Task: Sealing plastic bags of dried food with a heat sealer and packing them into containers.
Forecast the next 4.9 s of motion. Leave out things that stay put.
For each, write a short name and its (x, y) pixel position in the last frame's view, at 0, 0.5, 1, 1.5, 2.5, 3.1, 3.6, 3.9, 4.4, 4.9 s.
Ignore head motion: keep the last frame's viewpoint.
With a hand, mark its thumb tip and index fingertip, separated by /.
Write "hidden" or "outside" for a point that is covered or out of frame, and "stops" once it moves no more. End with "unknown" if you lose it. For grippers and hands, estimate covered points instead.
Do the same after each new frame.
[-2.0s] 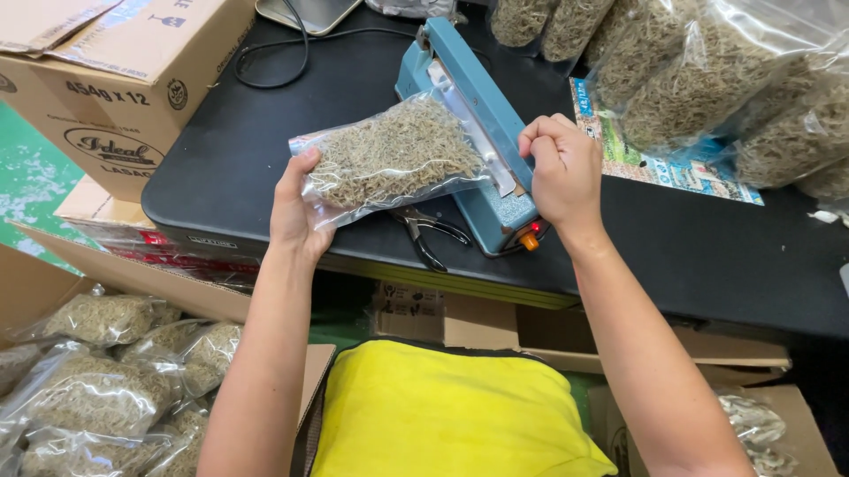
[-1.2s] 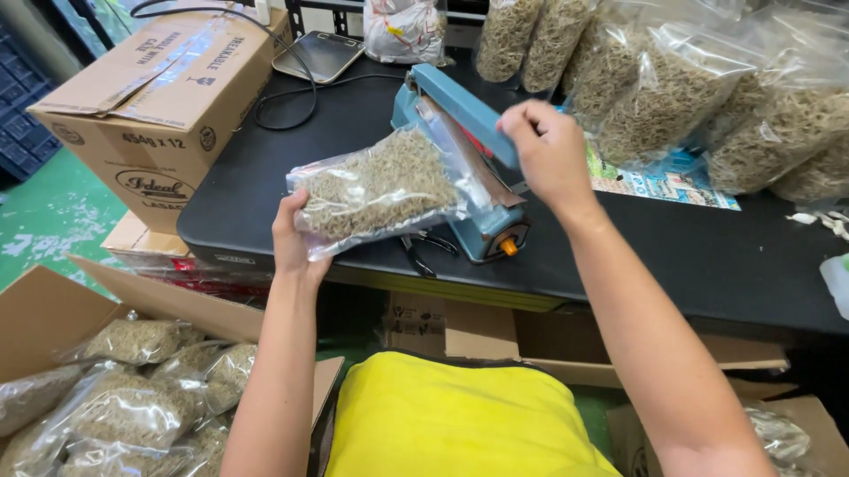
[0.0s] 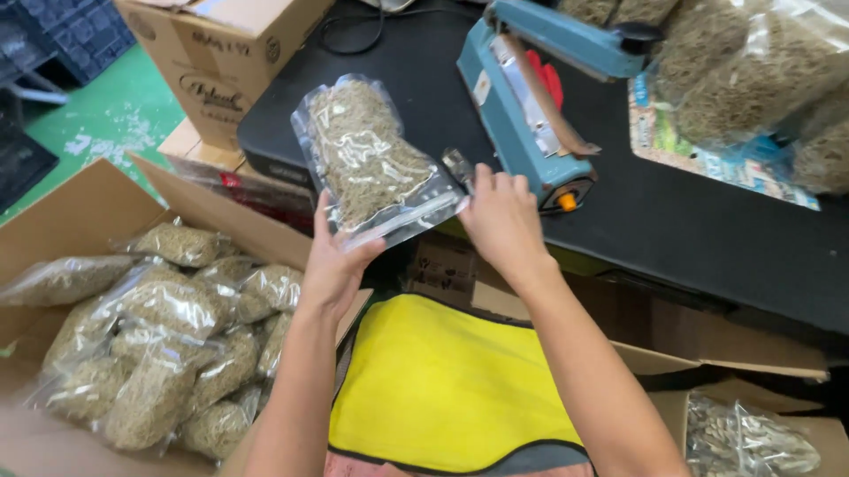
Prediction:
clear bag of dried fish: (369, 159) (370, 155) (368, 157) (369, 153) (423, 200) (738, 247) (757, 247) stops
black-handled metal hole punch: (460, 172) (430, 269) (417, 261) (414, 256) (510, 298) (748, 332) (615, 228) (608, 214) stops
left hand: (382, 244)/(321, 194) (375, 240)/(310, 186) (376, 240)/(314, 191) (376, 241)/(315, 192) (425, 283)/(378, 213) (674, 293)/(637, 243) (536, 297)/(527, 265) (464, 289)/(463, 260) (284, 329)/(277, 326) (292, 293)/(287, 301)
right hand: (467, 203)/(484, 168) (417, 293)/(413, 279) (400, 286)/(401, 280) (398, 276)/(404, 277) (469, 314)/(501, 256) (703, 332)/(754, 302) (617, 258)/(640, 227) (530, 251)/(542, 228) (313, 336)/(309, 330) (350, 331)/(362, 295)

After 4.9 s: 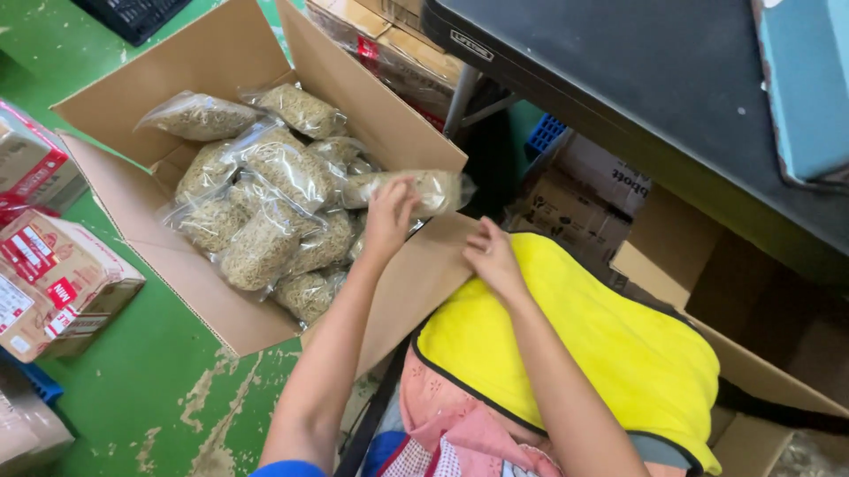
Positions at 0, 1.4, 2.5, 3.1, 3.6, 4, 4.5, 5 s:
clear bag of dried fish: (409, 192) (577, 342) (648, 345) (674, 367) (571, 326) (584, 339) (570, 304) (578, 329)
yellow and gray cloth: (577, 344) (577, 344) (556, 342) (598, 375) (550, 339) (557, 350) (551, 374) (542, 369)
left hand: (418, 197)/(411, 205) (585, 301)/(587, 292) (675, 285)/(657, 304) (700, 306)/(693, 321) (643, 240)/(625, 240) (610, 291)/(624, 281) (602, 225)/(607, 221) (676, 244)/(686, 250)
right hand: (465, 255)/(484, 222) (613, 318)/(633, 320) outside/(736, 428) outside (615, 312)/(652, 278) (649, 336)/(679, 268) (669, 404)/(693, 362) (626, 368)/(635, 337)

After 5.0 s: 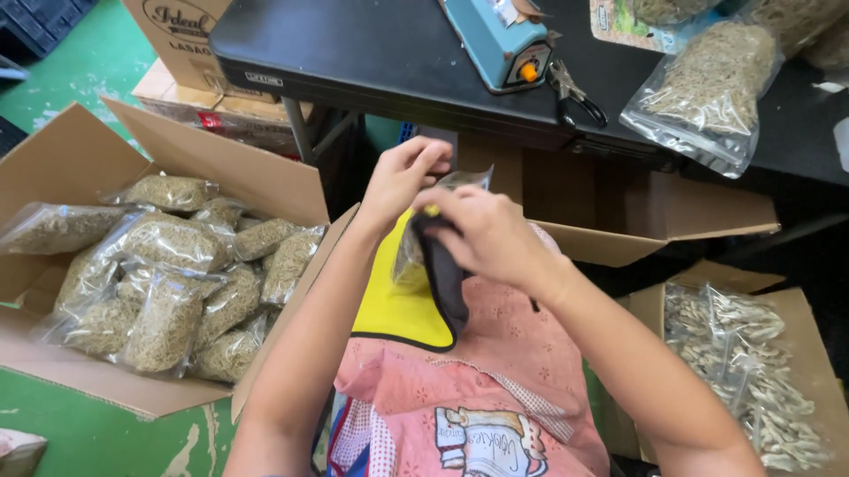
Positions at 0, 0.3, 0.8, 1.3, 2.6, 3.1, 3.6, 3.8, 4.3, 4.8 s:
clear bag of dried fish: (419, 238) (418, 247) (412, 250) (405, 243) (423, 230) (420, 246) (401, 285) (405, 275) (401, 261) (398, 245)
yellow and gray cloth: (414, 285) (420, 277) (422, 277) (422, 277) (468, 289) stops
left hand: (439, 146)/(452, 149) (428, 209)/(428, 196) (421, 201)/(421, 192) (409, 194)/(412, 190) (432, 244)/(429, 181) (441, 202)/(433, 196) (433, 287)/(430, 256) (421, 309)/(424, 252) (438, 284)/(432, 264) (429, 266)/(418, 247)
right hand: (428, 229)/(413, 200) (438, 192)/(420, 155) (432, 197)/(412, 159) (428, 207)/(402, 166) (439, 253)/(436, 185) (435, 209)/(437, 201) (422, 247)/(424, 250) (422, 243)/(424, 251) (341, 282)/(350, 281) (347, 270)/(361, 265)

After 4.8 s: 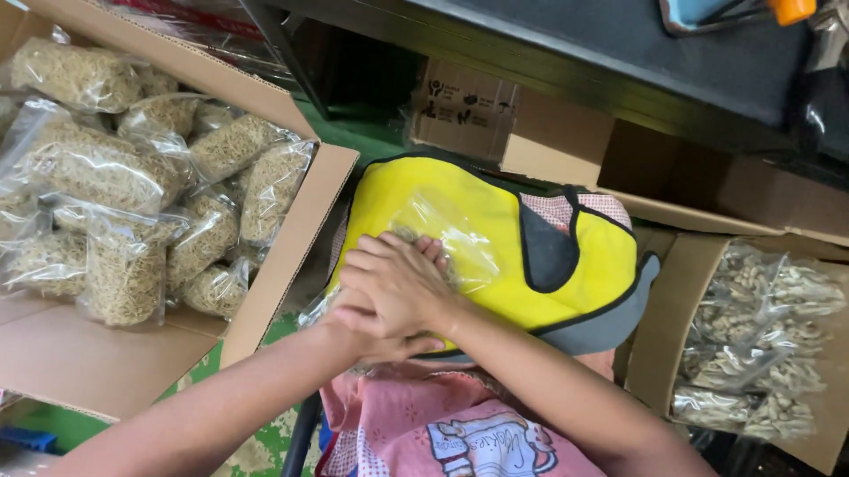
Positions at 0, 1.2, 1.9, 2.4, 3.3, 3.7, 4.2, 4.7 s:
clear bag of dried fish: (411, 265) (398, 288) (405, 286) (403, 283) (402, 283) (401, 274) (423, 286) outside
left hand: (453, 311)/(440, 259) (436, 344)/(443, 261) (442, 340)/(448, 255) (444, 336)/(449, 252) (448, 331)/(449, 248) (447, 333)/(447, 249) (371, 244)/(371, 210) outside
right hand: (336, 317)/(356, 291) (490, 288)/(483, 273) (472, 258)/(471, 248) (449, 236)/(465, 237) (403, 202)/(416, 195) (393, 184)/(399, 178) (485, 253)/(473, 253) unknown

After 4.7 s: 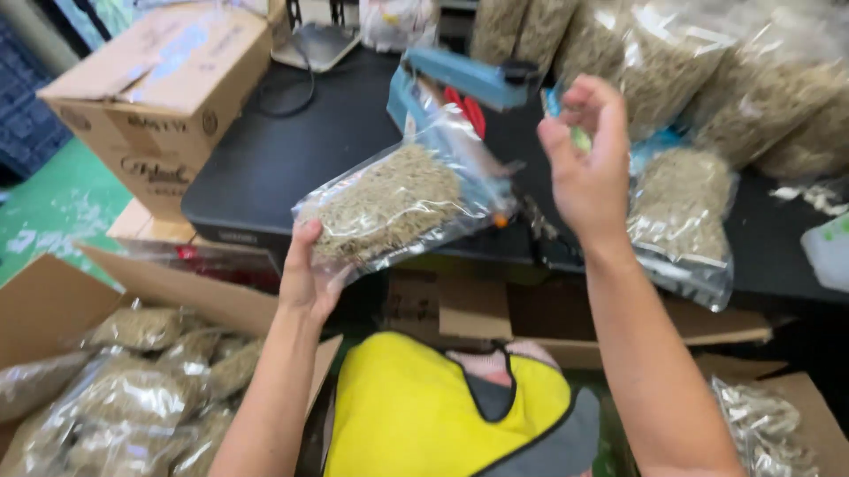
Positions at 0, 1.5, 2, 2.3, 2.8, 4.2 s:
clear bag of dried fish: (389, 205) (385, 160) stops
left hand: (318, 223)/(332, 200) (318, 151)/(335, 154) (320, 151)/(331, 151) (322, 150)/(325, 149) (322, 151)/(322, 149) (319, 148)/(334, 150)
right hand: (549, 122)/(574, 83) (490, 127)/(470, 113) (488, 128)/(467, 112) (488, 128)/(469, 112) (490, 127)/(471, 113) (491, 122)/(484, 145)

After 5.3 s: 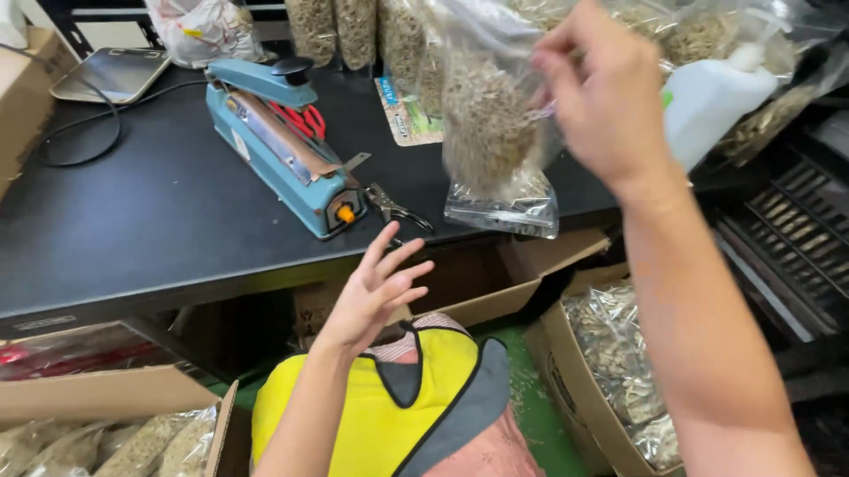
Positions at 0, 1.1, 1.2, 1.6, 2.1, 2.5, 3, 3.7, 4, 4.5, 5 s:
clear bag of dried fish: (488, 113) (446, 170) stops
clear bag of dried fish: outside outside outside outside outside outside outside (314, 371) (299, 403) (291, 425) outside
left hand: (407, 279)/(396, 225) (320, 323)/(325, 305) (263, 352)/(268, 337) (193, 403)/(204, 390) (191, 409)/(198, 398) outside outside (195, 414)/(193, 376) (255, 357)/(252, 376) (233, 376)/(251, 384) (279, 425)/(277, 419)
right hand: (543, 51)/(546, 66) (361, 272)/(359, 250) (310, 314)/(310, 287) (345, 246)/(344, 244) (178, 449)/(174, 451) outside outside (337, 420)/(319, 360) (326, 437)/(317, 391) (318, 447)/(305, 400) (282, 439)/(285, 428)

